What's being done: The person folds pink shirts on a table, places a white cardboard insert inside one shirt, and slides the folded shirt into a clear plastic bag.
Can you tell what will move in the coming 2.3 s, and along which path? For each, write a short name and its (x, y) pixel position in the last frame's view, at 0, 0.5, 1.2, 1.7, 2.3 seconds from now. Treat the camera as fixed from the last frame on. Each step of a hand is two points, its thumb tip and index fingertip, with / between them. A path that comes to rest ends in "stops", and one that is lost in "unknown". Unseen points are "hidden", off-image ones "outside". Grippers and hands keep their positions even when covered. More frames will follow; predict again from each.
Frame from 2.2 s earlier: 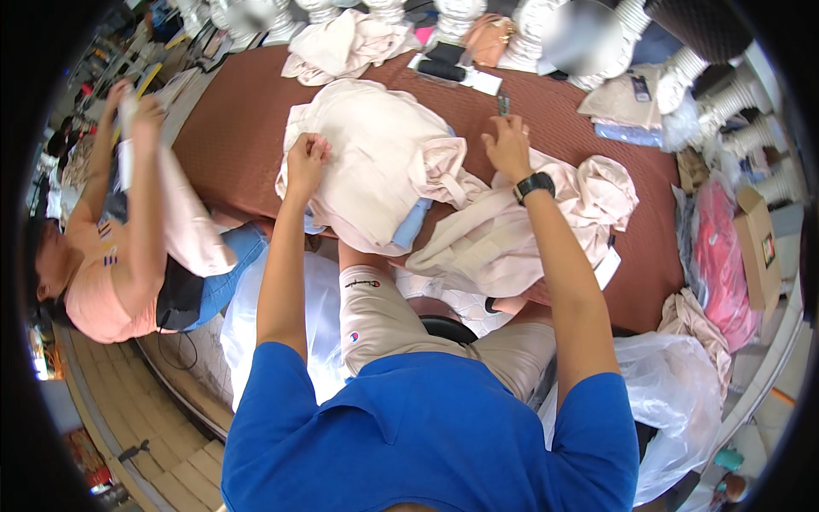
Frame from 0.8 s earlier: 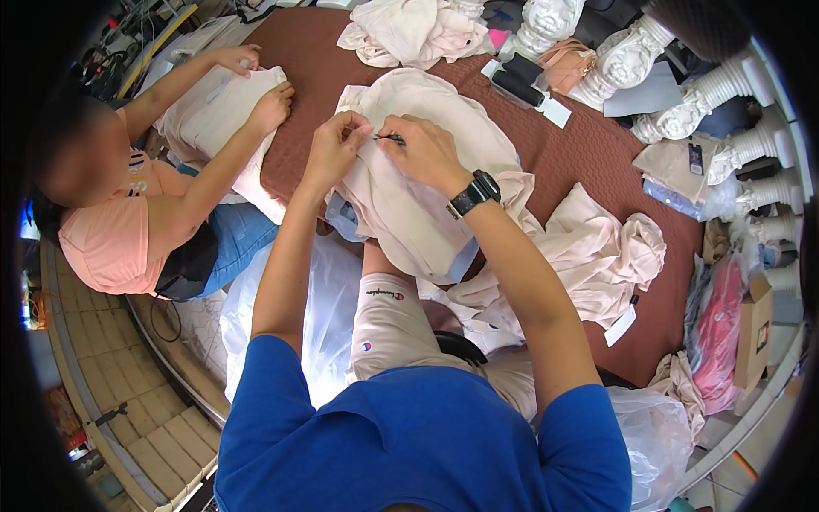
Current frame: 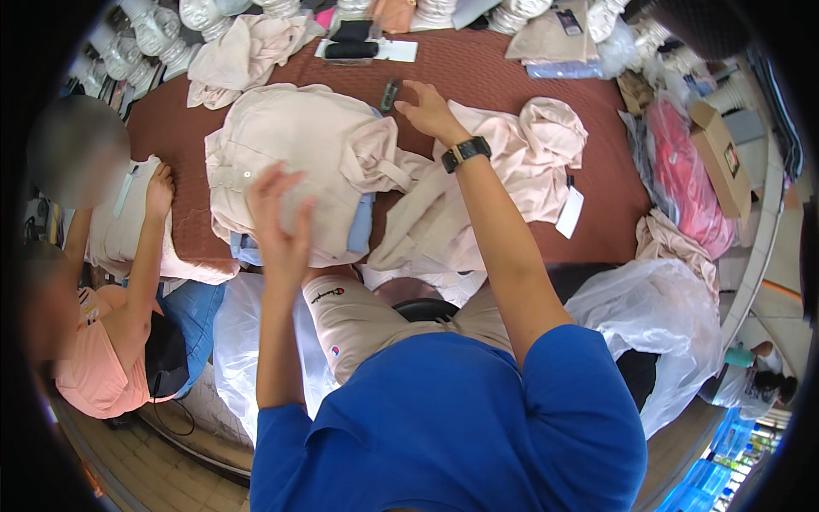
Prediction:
pale pink shirt with hang tag: (493, 179) (488, 186) (567, 190) (593, 192) (580, 200)
left hand: (308, 197)/(297, 174) (461, 243)/(459, 225) (319, 153)/(329, 122) (566, 175)/(557, 144) (407, 115)/(409, 102)
right hand: (405, 101)/(412, 81) (510, 126)/(511, 118) (703, 115)/(696, 110) (648, 76)/(642, 68) (653, 118)/(656, 114)

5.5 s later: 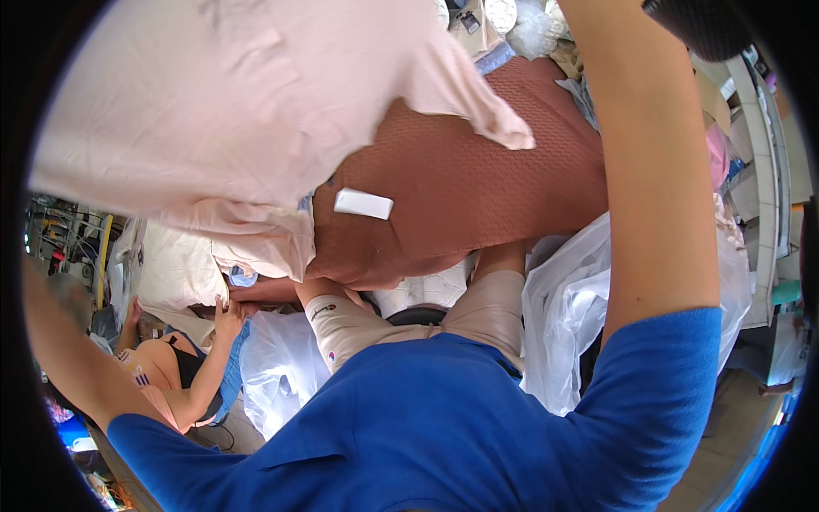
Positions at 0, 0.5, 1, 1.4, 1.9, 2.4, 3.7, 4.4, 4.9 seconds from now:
pale pink shirt with hang tag: (243, 109) (443, 112) (442, 185) (442, 176) (450, 178) (448, 188) (453, 183) (440, 175) (435, 171)
right hand: outside outside (562, 118)/(572, 115) (549, 194)/(569, 197) (592, 183)/(600, 182) (572, 144)/(581, 140) (573, 167)/(581, 171) (573, 214)/(578, 210) (539, 157)/(536, 136)

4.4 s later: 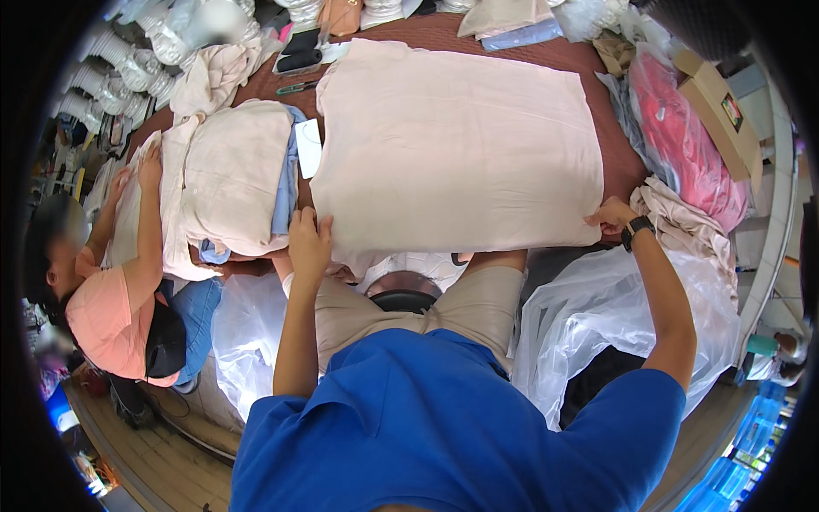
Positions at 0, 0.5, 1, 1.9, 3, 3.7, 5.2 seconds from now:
left hand: (324, 215)/(314, 216) (326, 157)/(313, 147) (330, 82)/(333, 72) (369, 84)/(368, 59) (364, 117)/(351, 92) (401, 180)/(390, 143) (416, 194)/(405, 155)
right hand: (585, 219)/(590, 214) (566, 153)/(568, 130) (480, 135)/(491, 111) (504, 107)/(517, 88) (537, 137)/(560, 126) (537, 144)/(563, 133) (466, 153)/(492, 130)

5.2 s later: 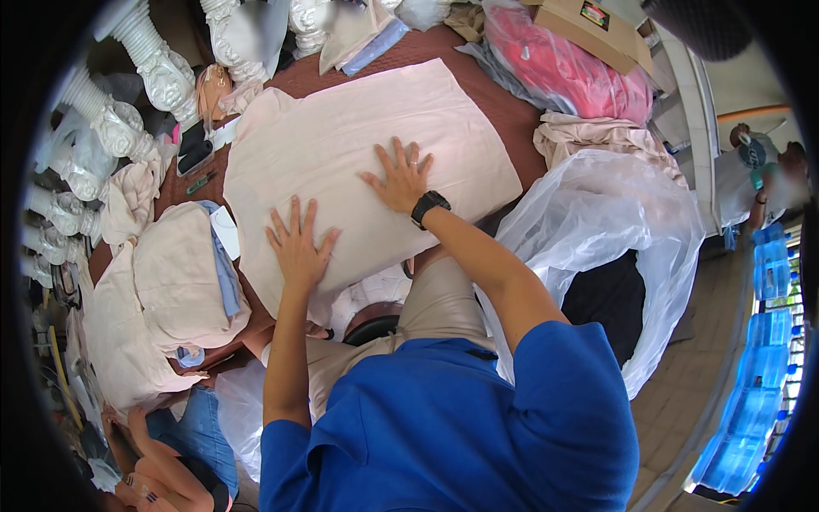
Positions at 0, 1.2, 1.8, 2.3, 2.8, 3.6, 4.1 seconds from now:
crumpled pile of pink shirts: (601, 138) (601, 138) (601, 138) (608, 151) (607, 157) (598, 148) (597, 145)
right hand: (367, 176)/(383, 145) (497, 107)/(503, 101) (676, 199)/(693, 209) (650, 176)/(659, 177) (662, 187)/(667, 196) (651, 175)/(655, 176) (657, 206)/(664, 218)

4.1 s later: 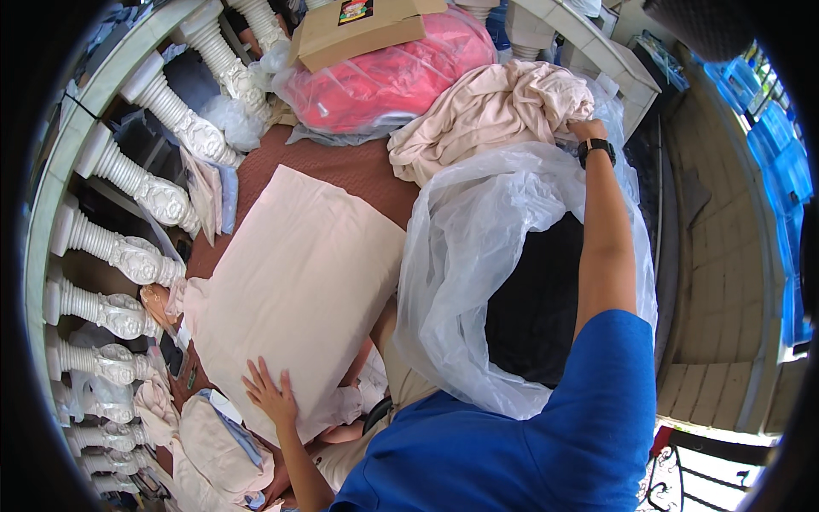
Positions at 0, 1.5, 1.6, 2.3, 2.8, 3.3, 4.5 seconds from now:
white cardboard insert: hidden (601, 104) (601, 102) (405, 83) (276, 372) (297, 360) (302, 351)
small clear plastic bag: hidden (599, 108) (598, 105) (392, 94) (269, 377) (283, 374) (292, 368)
right hand: (569, 122)/(586, 126) (599, 126)/(607, 133) (606, 107)/(615, 111) (405, 81)/(381, 56) (263, 318)/(259, 308) (266, 314)/(247, 303) (257, 377)/(246, 373)

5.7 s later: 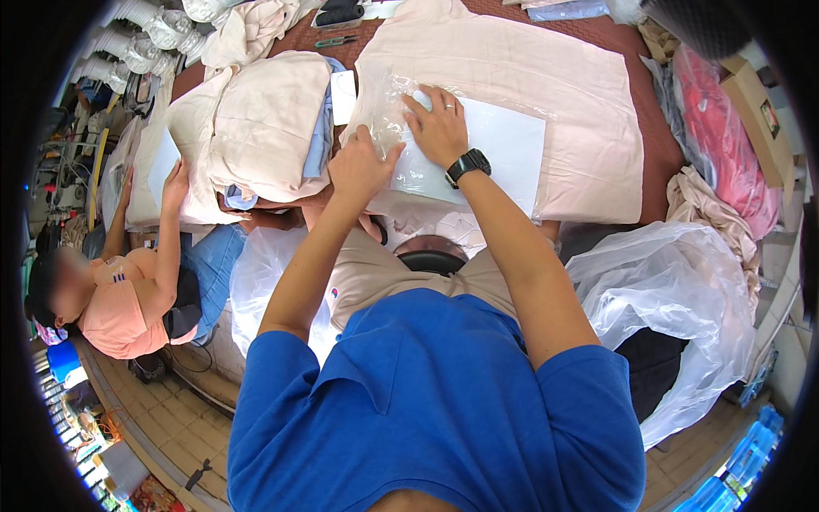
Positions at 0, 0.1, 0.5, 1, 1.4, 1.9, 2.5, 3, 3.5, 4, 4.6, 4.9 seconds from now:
white cardboard insert: (476, 154) (476, 154) (476, 154) (467, 153) (466, 155) (457, 165) (517, 117) (630, 218) (509, 210) (468, 159) (413, 150) (372, 159)
small clear plastic bag: (448, 148) (448, 149) (441, 151) (445, 146) (449, 152) (447, 161) (510, 114) (645, 248) (642, 376) stops
large translucent plastic sack: (659, 314) (659, 314) (659, 314) (659, 314) (659, 314) (659, 314) (659, 314) (659, 314) (659, 314) (633, 338) (656, 332) (656, 332)
left hand: (386, 137)/(367, 143) (390, 141)/(371, 145) (354, 136)/(344, 144) (317, 111)/(315, 110) (392, 126)/(374, 109) (393, 129)/(387, 129) (402, 117)/(409, 119) (545, 197)/(561, 181) (464, 157)/(475, 122) (391, 124)/(392, 90) (331, 145)/(323, 115) (302, 163)/(292, 137)
right hand: (410, 115)/(408, 97) (410, 115)/(408, 97) (409, 116)/(408, 98) (435, 99)/(436, 80) (528, 136)/(546, 131) (531, 138)/(540, 137) (598, 47)/(611, 47) (761, 226)/(765, 226) (687, 373)/(692, 364) (697, 338)/(697, 339) (651, 178)/(653, 170) (543, 90)/(544, 87)

